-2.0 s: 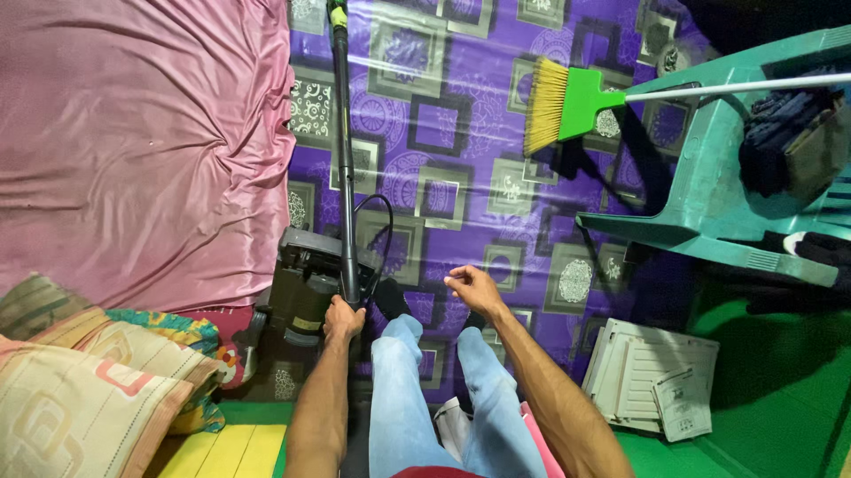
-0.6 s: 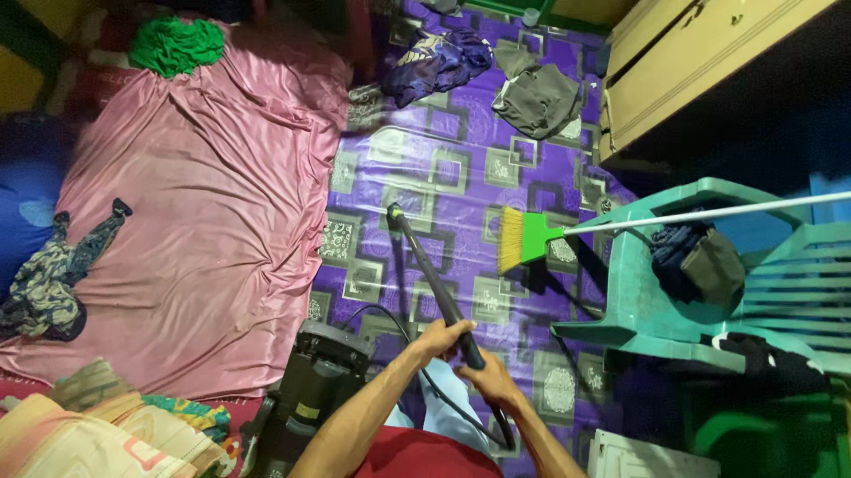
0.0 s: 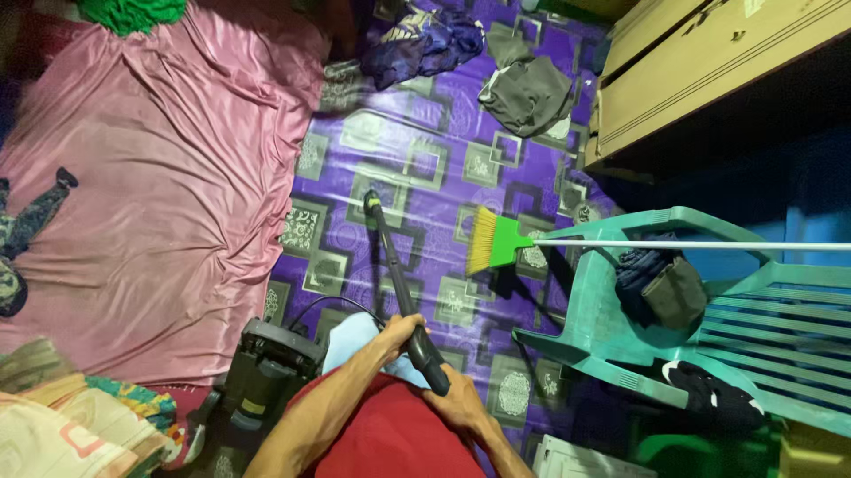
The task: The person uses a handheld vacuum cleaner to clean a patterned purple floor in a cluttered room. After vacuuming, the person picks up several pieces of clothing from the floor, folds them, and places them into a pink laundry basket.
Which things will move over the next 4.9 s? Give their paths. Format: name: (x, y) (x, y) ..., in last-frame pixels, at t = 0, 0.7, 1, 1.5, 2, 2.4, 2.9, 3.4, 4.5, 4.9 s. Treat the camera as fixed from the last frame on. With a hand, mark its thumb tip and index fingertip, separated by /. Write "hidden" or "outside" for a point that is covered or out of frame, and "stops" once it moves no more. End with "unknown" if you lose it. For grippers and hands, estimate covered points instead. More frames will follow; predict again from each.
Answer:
black vacuum wand with green tip: (403, 292) (386, 206) (378, 173) (371, 125) (362, 120) (368, 162) (360, 139) (348, 91) (360, 147) (350, 116)
left hand: (423, 319)/(424, 329) (392, 226)/(405, 242) (385, 196)/(399, 222) (379, 145)/(388, 165) (373, 162)/(380, 181) (391, 209)/(392, 226) (380, 187)/(382, 205) (362, 136)/(368, 153) (385, 191)/(381, 214) (372, 163)/(370, 184)
right hand: (426, 392)/(434, 376) (395, 283)/(406, 271) (380, 243)/(392, 231) (369, 184)/(383, 185) (346, 160)/(379, 142) (360, 208)/(389, 181) (354, 186)/(380, 159) (340, 133)/(365, 111) (357, 199)/(385, 175) (341, 154)/(370, 132)

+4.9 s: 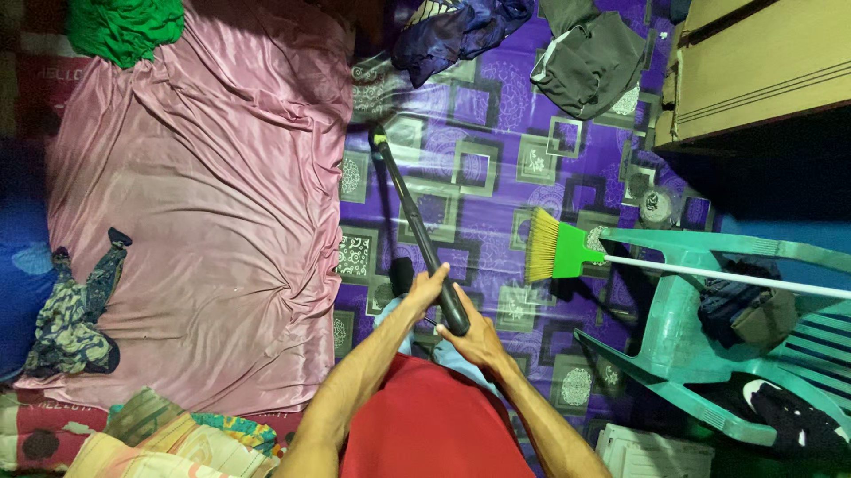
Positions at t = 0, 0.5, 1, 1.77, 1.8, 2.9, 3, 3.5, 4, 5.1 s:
black vacuum wand with green tip: (420, 232) (396, 190) (427, 267) (439, 340) (436, 336) (379, 223) (377, 225) (397, 264) (408, 286) (397, 231)
left hand: (446, 266)/(446, 284) (420, 217)/(422, 236) (457, 290)/(458, 311) (473, 363)/(467, 377) (470, 360)/(465, 372) (390, 259)/(401, 268) (390, 259)/(401, 269) (419, 301)/(422, 315) (431, 333)/(423, 340) (419, 267)/(419, 280)
right hand: (435, 328)/(457, 280) (409, 281)/(429, 234) (456, 370)/(472, 317) (468, 456)/(485, 399) (466, 453)/(482, 396) (383, 318)/(407, 270) (385, 322)/(402, 269) (411, 373)/(429, 314) (411, 399)/(437, 345) (398, 332)/(422, 280)

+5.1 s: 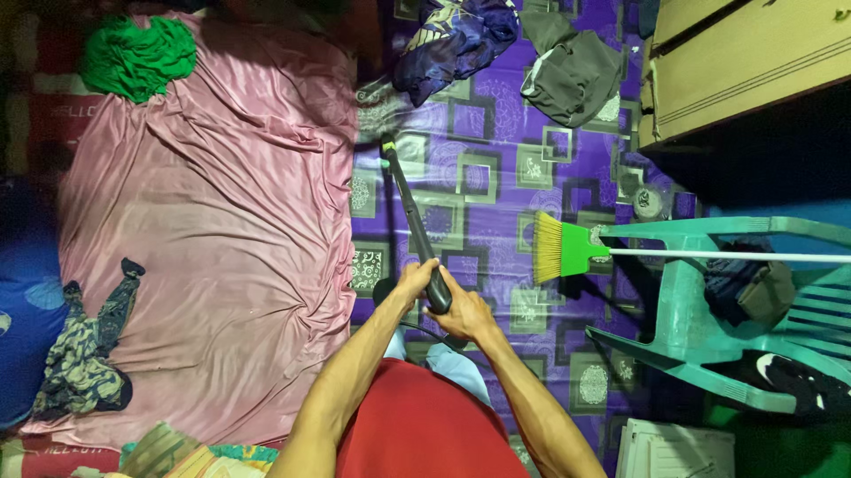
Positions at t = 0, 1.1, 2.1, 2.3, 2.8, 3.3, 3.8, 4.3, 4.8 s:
black vacuum wand with green tip: (415, 223) (429, 243) (434, 249) (451, 276) (503, 359) (508, 371) (471, 299) (437, 236) (426, 210)
left hand: (436, 260)/(436, 274) (452, 285)/(447, 298) (453, 281)/(450, 298) (475, 309)/(471, 325) (532, 391)/(523, 404) (531, 403)/(520, 416) (490, 330)/(478, 334) (454, 268)/(454, 277) (441, 246)/(444, 258)
right hand: (427, 314)/(444, 265) (438, 336)/(459, 288) (449, 341)/(465, 287) (473, 374)/(486, 316) (536, 473)/(549, 411) outside/(555, 431) (493, 404)/(509, 351) (456, 326)/(471, 278) (442, 296)/(457, 248)

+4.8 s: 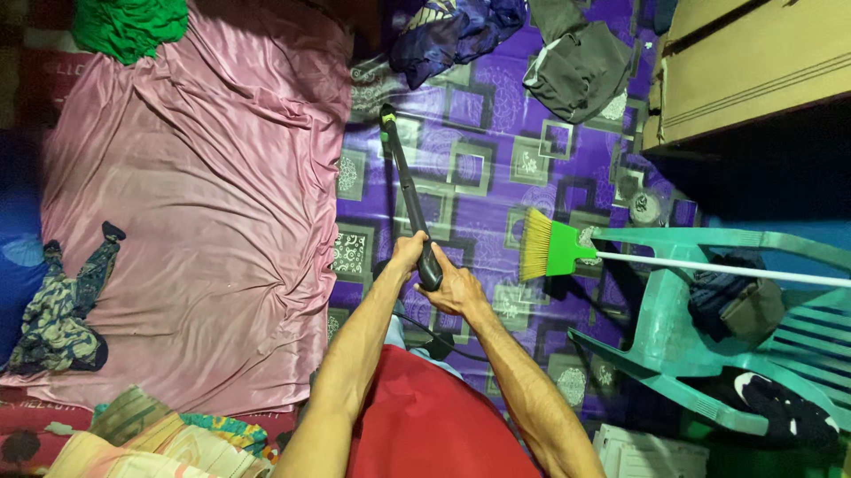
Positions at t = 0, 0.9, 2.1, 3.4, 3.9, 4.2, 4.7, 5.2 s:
black vacuum wand with green tip: (410, 198) (422, 275) (384, 171) (427, 338) (407, 322) (381, 288) (365, 264) (396, 306)
left hand: (424, 236)/(427, 248) (445, 295)/(438, 314) (403, 197)/(412, 212) (454, 364)/(452, 372) (437, 349)/(436, 359) (413, 315)/(415, 324) (396, 285)/(397, 297) (434, 328)/(432, 338)
right hand: (417, 289)/(436, 240) (440, 381)/(457, 324) (392, 256)/(411, 207) (452, 458)/(462, 394) (430, 437)/(440, 379) (394, 401)/(409, 340) (370, 364)/(388, 306) (408, 417)/(426, 354)

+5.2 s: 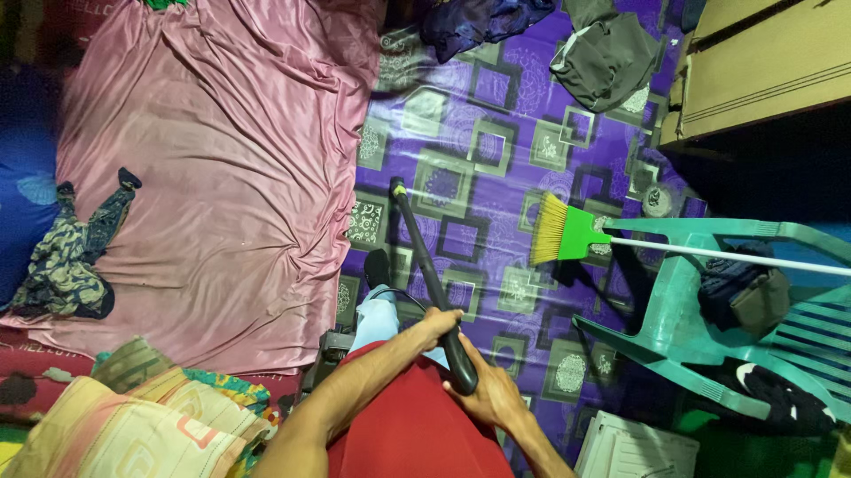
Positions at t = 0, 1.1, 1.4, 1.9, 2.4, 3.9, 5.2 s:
black vacuum wand with green tip: (431, 284) (393, 186) (396, 182) (428, 224) (469, 291) (458, 191) (494, 215)
left hand: (462, 311)/(457, 321) (411, 225)/(412, 245) (410, 218)/(415, 237) (445, 252)/(447, 270) (487, 322)/(481, 340) (455, 239)/(456, 251) (496, 263)/(497, 274)
right hand: (445, 388)/(464, 329) (397, 279)/(414, 231) (398, 271)/(416, 223) (435, 314)/(454, 262) (476, 391)/(502, 341) (448, 279)/(472, 236) (509, 315)/(521, 263)

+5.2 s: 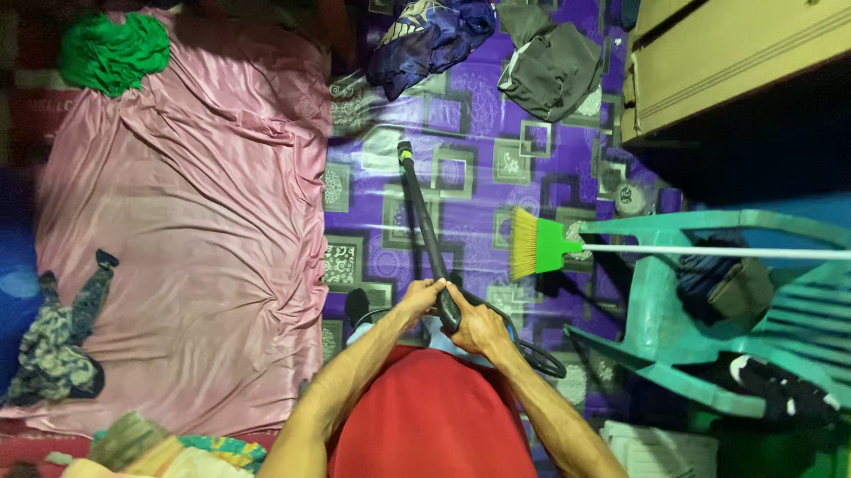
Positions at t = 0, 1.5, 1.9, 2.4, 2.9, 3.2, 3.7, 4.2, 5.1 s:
black vacuum wand with green tip: (427, 235) (423, 187) (425, 146) (428, 147) (442, 198) (444, 179) (451, 121) (446, 128) (433, 170)
left hand: (443, 280)/(446, 290) (441, 226)/(437, 242) (436, 186)/(430, 204) (441, 188)/(439, 211) (461, 244)/(451, 263) (459, 229)/(449, 243) (453, 167)/(453, 185) (452, 162)/(451, 183) (449, 214)/(428, 201)
right hand: (445, 332)/(452, 280) (436, 270)/(446, 221) (427, 220)/(440, 176) (440, 228)/(446, 178) (443, 277)/(464, 228) (443, 252)/(463, 210) (441, 193)/(462, 150) (447, 198)/(459, 151) (430, 242)/(451, 198)

